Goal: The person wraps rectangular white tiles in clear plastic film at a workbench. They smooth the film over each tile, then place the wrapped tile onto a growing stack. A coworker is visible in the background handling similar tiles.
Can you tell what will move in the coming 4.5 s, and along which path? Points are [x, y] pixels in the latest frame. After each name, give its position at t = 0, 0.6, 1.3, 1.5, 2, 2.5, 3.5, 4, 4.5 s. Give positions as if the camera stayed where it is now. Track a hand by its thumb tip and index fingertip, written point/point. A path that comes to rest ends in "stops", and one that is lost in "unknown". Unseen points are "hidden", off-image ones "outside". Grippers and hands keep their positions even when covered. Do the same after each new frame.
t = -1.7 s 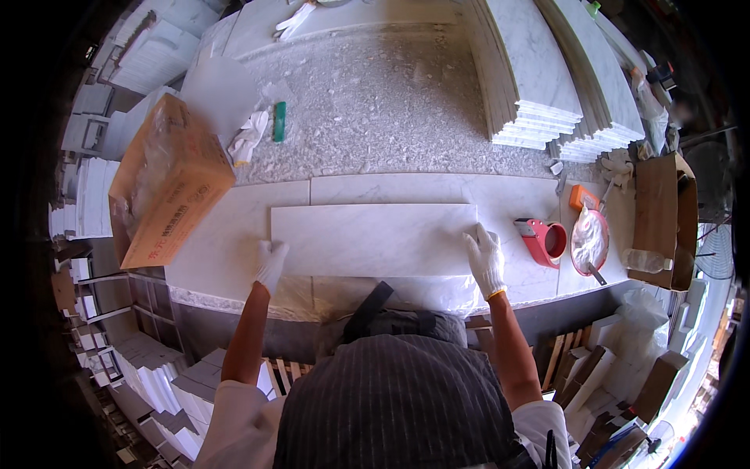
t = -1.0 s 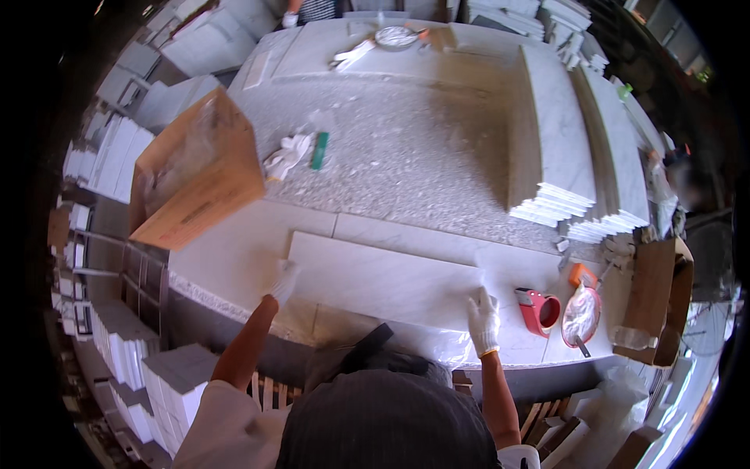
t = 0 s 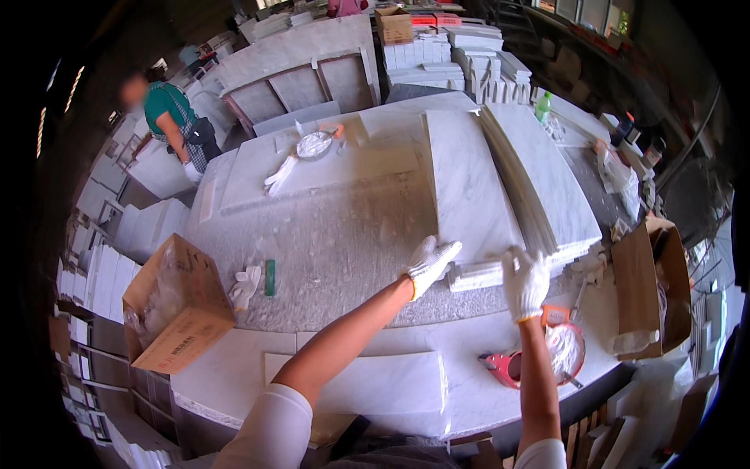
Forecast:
white marble tile: [471, 188] [450, 194] [363, 376] [356, 399] [354, 393] [354, 377] stops
left hand: [457, 245]/[443, 242] [430, 240]/[434, 242] [271, 386]/[282, 381] [256, 388]/[270, 384] [276, 380]/[278, 374] [287, 376]/[279, 361] [242, 367]/[232, 355] [287, 386]/[273, 374] [286, 387]/[274, 378]
right hand: [507, 257]/[513, 255] [496, 270]/[497, 255] [446, 365]/[441, 347] [427, 409]/[429, 388] [412, 406]/[403, 397] [412, 407]/[405, 415] [447, 385]/[453, 375] stops

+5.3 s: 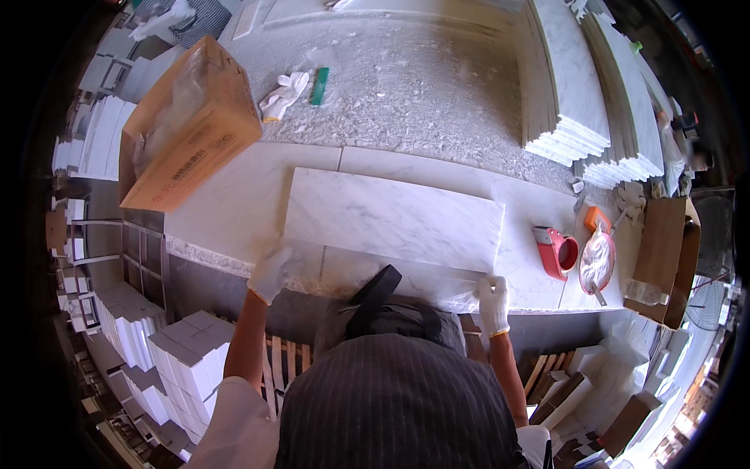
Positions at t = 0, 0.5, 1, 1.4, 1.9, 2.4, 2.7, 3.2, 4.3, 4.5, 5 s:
white marble tile: [568, 64] [568, 64] [568, 64] [568, 64] [568, 64] [568, 64] [568, 64] [568, 64] [568, 64] [564, 59] [548, 61]
clear plastic film: [387, 276] [376, 261] [390, 205] [396, 198] [402, 194] [402, 194] [402, 194] [402, 194] [479, 192] [483, 191] [482, 169]
left hand: [287, 250]/[292, 249] [281, 216]/[296, 219] [284, 174]/[295, 162] [376, 287]/[381, 272] [317, 324]/[311, 322] [417, 229]/[421, 204] [415, 227]/[420, 199] [345, 190]/[342, 165] [569, 149]/[584, 133] [587, 138]/[599, 127] [579, 133]/[574, 115]
right hand: [481, 279]/[484, 278] [482, 259]/[465, 259] [524, 209]/[524, 192] [451, 237]/[452, 212] [483, 219]/[495, 198] [490, 209]/[501, 192] [431, 245]/[429, 219] [483, 207]/[514, 196] [487, 188]/[486, 200] stops

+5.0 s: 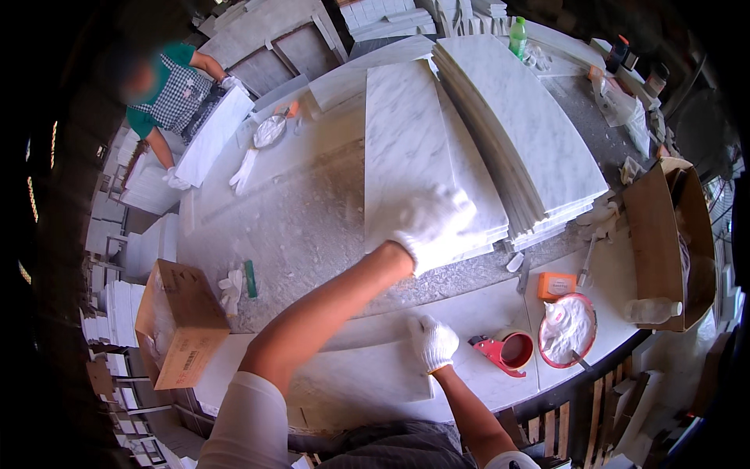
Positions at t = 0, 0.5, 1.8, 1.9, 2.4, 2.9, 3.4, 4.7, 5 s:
white marble tile: [408, 158] [411, 157] [323, 403] [327, 409] [336, 381] [345, 376] [344, 372] [328, 377] [331, 386]
clear plastic film: [361, 340] [347, 337] [299, 370] [293, 371] [286, 368] [285, 366] [293, 363] [294, 360] [304, 361]
left hand: [468, 231]/[457, 210] [390, 155]/[399, 161] [292, 422]/[293, 415] [295, 422]/[297, 415] [323, 404]/[328, 397] [338, 404]/[336, 388] [380, 409]/[379, 378] [442, 374]/[444, 365] [439, 375]/[440, 364]
right hand: [414, 320]/[420, 327] [416, 321]/[424, 332] [425, 304]/[435, 310] [422, 306]/[433, 313] [421, 309]/[432, 319] [422, 307]/[432, 314] [427, 303]/[436, 307] [427, 306]/[438, 312] [419, 310]/[431, 317]

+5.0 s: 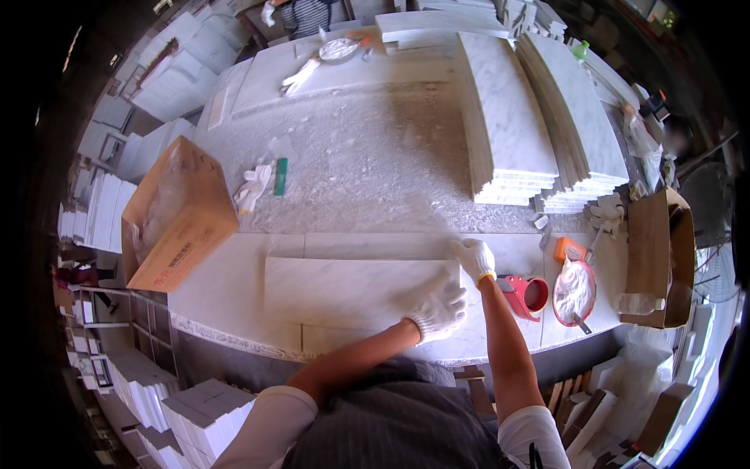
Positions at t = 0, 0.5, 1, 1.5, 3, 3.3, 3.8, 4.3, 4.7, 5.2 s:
white marble tile: [361, 293] [387, 297] [387, 297] [387, 297] [387, 297] [387, 297] hidden hidden hidden hidden
white marble tile: [506, 103] [506, 103] [501, 101] [490, 102] [428, 166] [363, 241] [349, 291] [359, 283] stops
clear plastic film: [366, 244] [366, 247] [347, 243] [316, 249] [313, 251] [286, 254] [364, 242] [368, 239] [362, 240] [362, 237]
left hand: [449, 316]/[452, 304] [451, 326]/[456, 310] [532, 203]/[547, 181] [539, 180]/[538, 174] [411, 165]/[414, 166] [353, 274]/[358, 266] [351, 318]/[347, 312] [379, 316]/[379, 317] [314, 403]/[315, 405] outside

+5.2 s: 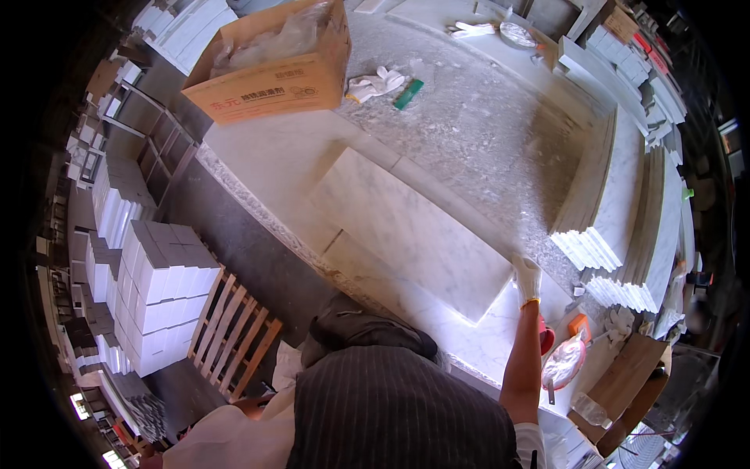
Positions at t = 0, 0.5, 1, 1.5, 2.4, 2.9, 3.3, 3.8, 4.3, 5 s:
white marble tile: [411, 232] [411, 232] [411, 232] [411, 232] [411, 232] [421, 240] [421, 241] [423, 247] stops
clear plastic film: [438, 196] [441, 194] [444, 194] [444, 196] [444, 199] [447, 203] [443, 199] [439, 193] [424, 224] [416, 247]
left hand: [269, 400]/[269, 404] [265, 393]/[265, 398] [255, 391]/[257, 397] [258, 379]/[260, 386] [339, 185]/[326, 166] [364, 179]/[354, 149] [363, 174]/[344, 144] [364, 148]/[359, 144] [326, 169]/[330, 162] [446, 258]/[466, 239]
right hand: [515, 254]/[513, 266] [518, 255]/[515, 265] [522, 257]/[518, 266] [522, 258]/[518, 270] [516, 255]/[512, 265] [514, 254]/[510, 267] [513, 258]/[510, 268] [518, 253]/[516, 250] [512, 290]/[514, 283] [492, 314]/[495, 306]

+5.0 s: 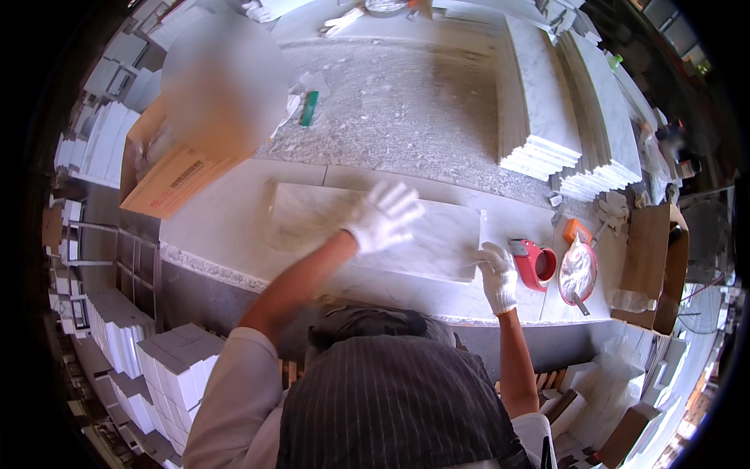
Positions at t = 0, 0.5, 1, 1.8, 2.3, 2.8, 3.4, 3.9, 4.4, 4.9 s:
white marble tile: [541, 80] [541, 80] [541, 80] [533, 86] [492, 91] [494, 99] [413, 105] [394, 202] [379, 233] [386, 229]
clear plastic film: [377, 240] [378, 247] [386, 269] stops
left hand: [409, 236]/[419, 210] [442, 296]/[464, 278] [488, 232]/[497, 222] [563, 163]/[564, 157] [514, 73]/[491, 73] [508, 81]/[500, 87] [401, 138]/[393, 132] [345, 219]/[348, 203] [353, 251]/[365, 241] [360, 276]/[370, 244]
right hand: [481, 264]/[480, 255] [480, 243]/[486, 221] [455, 237]/[460, 216] [451, 241]/[457, 218] [451, 244]/[457, 221] [453, 243]/[459, 221] [460, 240]/[469, 218] [472, 251]/[478, 238] [472, 262]/[474, 249] [485, 261]/[483, 253]

